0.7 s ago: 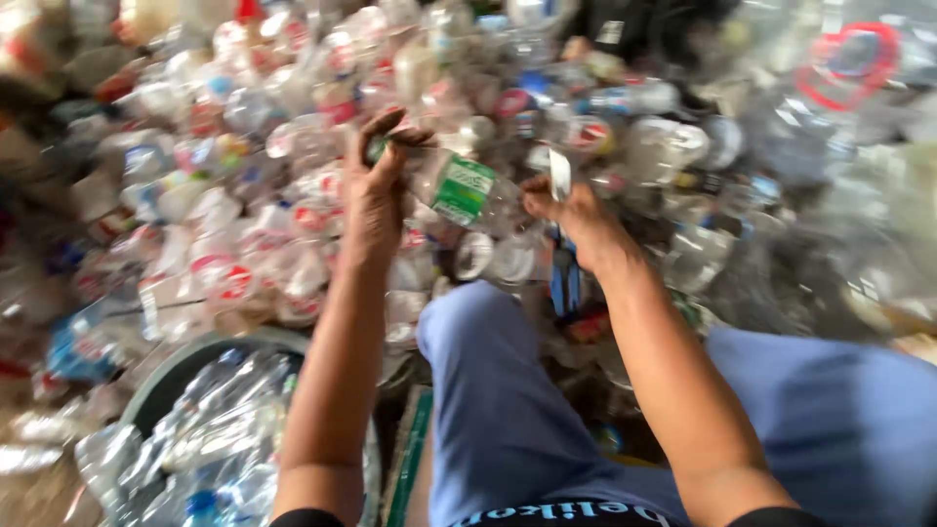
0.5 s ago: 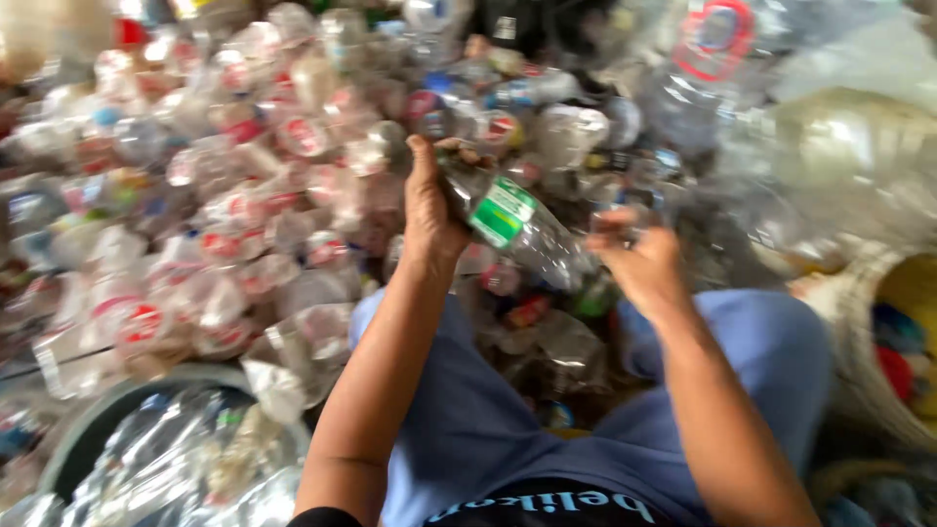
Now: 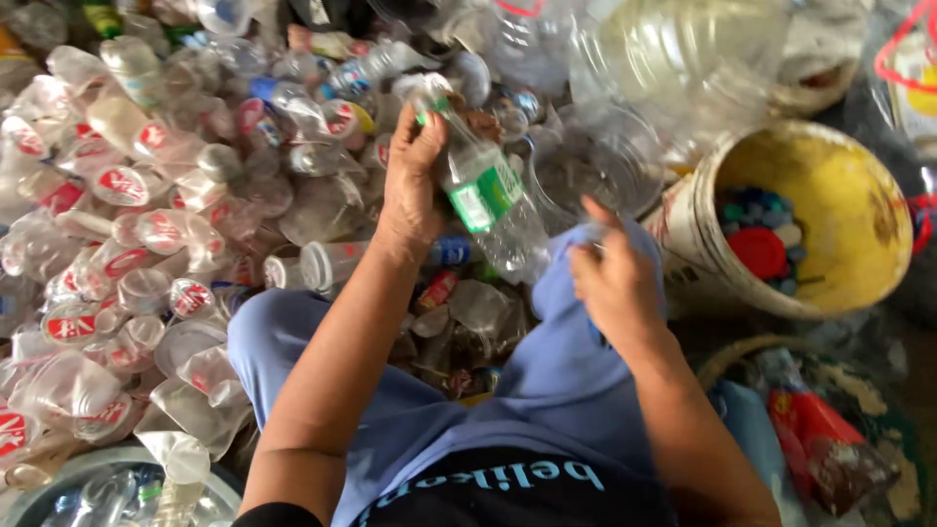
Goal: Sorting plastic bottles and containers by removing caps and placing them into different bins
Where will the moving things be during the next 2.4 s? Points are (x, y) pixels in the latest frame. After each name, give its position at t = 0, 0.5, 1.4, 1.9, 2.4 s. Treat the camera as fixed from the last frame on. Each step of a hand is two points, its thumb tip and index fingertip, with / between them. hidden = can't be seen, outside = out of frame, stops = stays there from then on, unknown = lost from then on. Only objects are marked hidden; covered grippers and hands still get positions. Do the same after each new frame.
clear plastic bottle with green neck ring: (483, 187) (480, 197) (543, 257) (770, 278) (661, 154)
green and white bottle label: (486, 195) (489, 221) (570, 209) (737, 323) (803, 472)
blue-handled knife: hidden hidden (598, 254) (775, 420) outside
left hand: (441, 126)/(446, 102) (462, 147)/(467, 111) (508, 177)/(515, 167) (687, 194)/(704, 183) (610, 84)/(610, 75)
right hand: (579, 254)/(588, 205) (515, 244)/(542, 179) (595, 215)/(594, 200) (824, 362)/(821, 347) (817, 491)/(835, 489)

